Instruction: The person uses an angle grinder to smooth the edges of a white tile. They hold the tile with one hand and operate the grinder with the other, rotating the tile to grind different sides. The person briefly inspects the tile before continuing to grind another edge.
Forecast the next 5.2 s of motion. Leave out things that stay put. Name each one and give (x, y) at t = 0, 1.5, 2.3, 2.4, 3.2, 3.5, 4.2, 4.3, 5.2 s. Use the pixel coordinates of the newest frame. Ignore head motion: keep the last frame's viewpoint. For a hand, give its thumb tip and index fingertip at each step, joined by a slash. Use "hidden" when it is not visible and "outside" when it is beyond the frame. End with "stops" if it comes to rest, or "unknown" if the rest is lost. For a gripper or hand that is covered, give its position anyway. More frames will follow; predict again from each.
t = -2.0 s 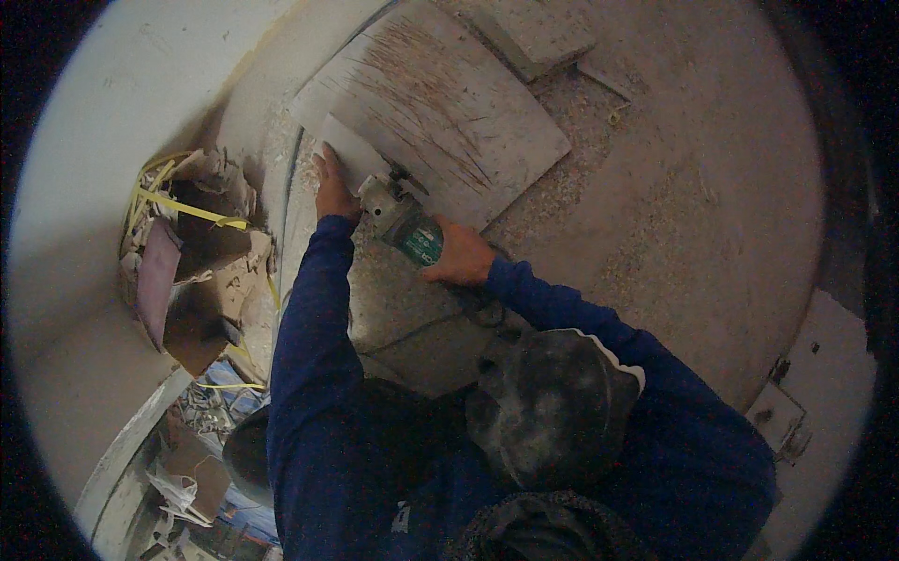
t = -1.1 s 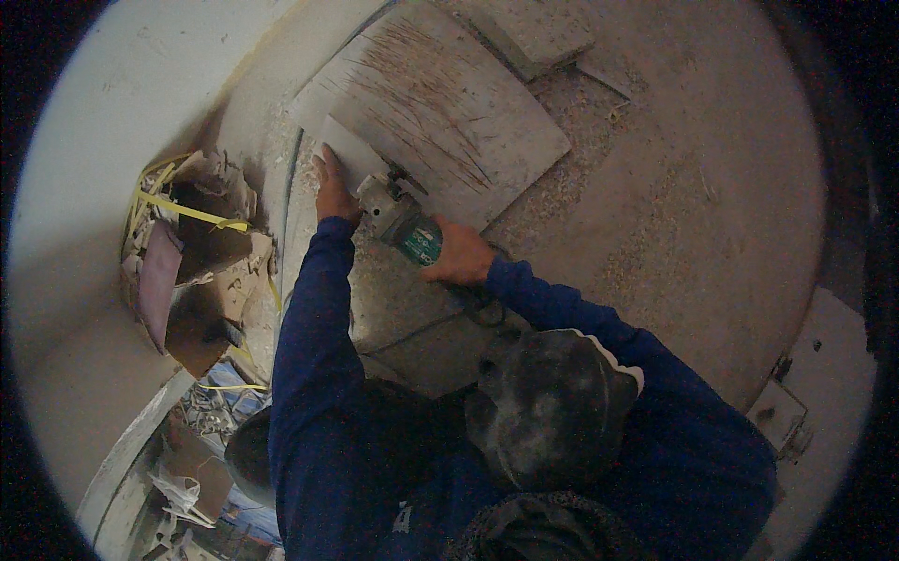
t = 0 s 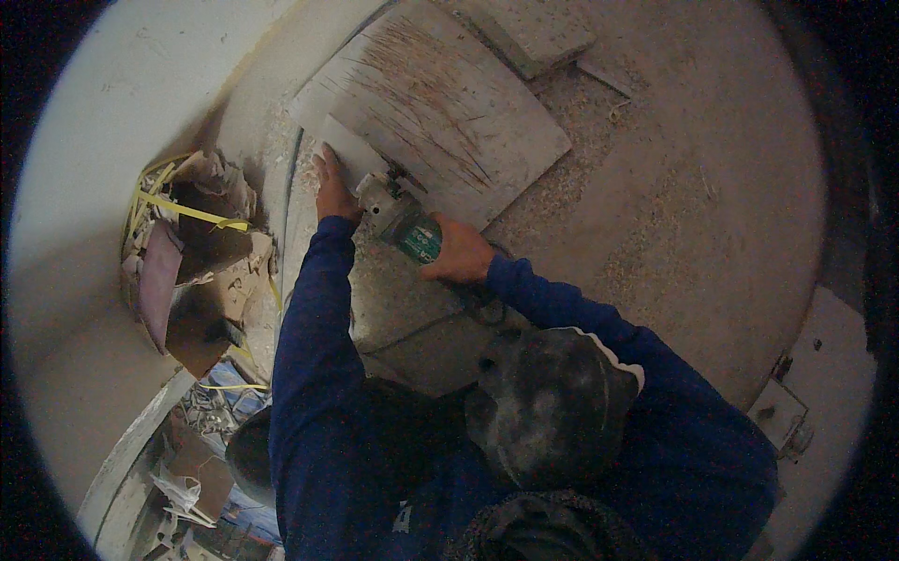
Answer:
left hand: (366, 184)/(323, 144) (359, 190)/(324, 145) stops

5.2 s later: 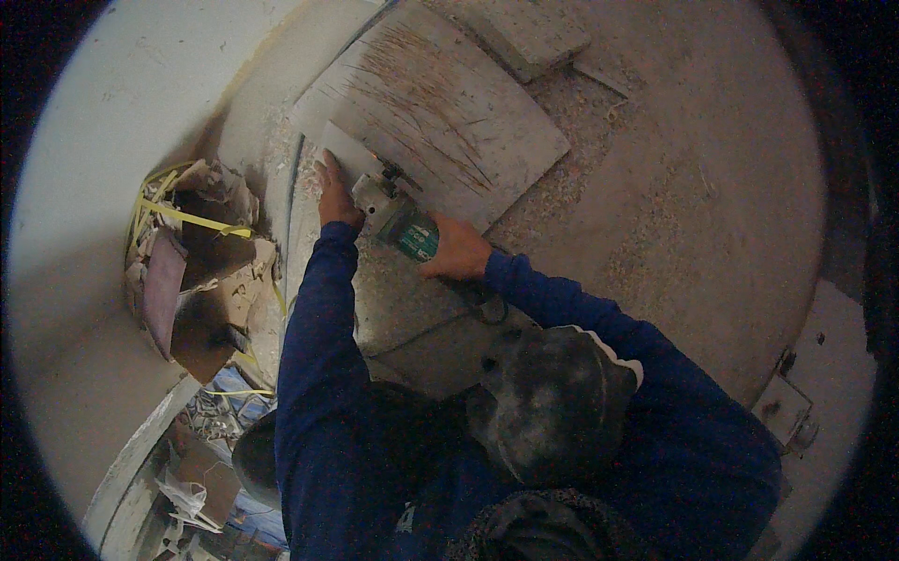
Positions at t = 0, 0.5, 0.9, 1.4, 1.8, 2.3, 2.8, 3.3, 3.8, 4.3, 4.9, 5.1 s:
left hand: (359, 200)/(324, 152) (363, 197)/(327, 150) (375, 203)/(329, 149) stops
right hand: (423, 270)/(427, 225) (421, 270)/(429, 222) (423, 270)/(433, 217) (426, 266)/(431, 217) (427, 265)/(434, 215) stops

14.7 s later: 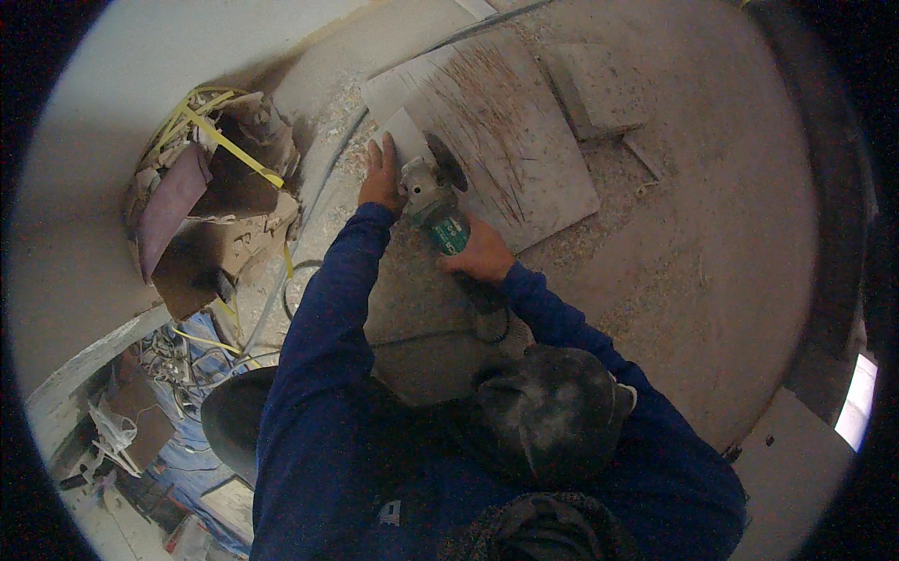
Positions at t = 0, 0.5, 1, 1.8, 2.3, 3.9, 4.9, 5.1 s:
left hand: (400, 191)/(385, 134) (401, 192)/(384, 134) (398, 187)/(385, 134) (393, 187)/(385, 135) (393, 184)/(384, 135) (376, 190)/(369, 142) stops

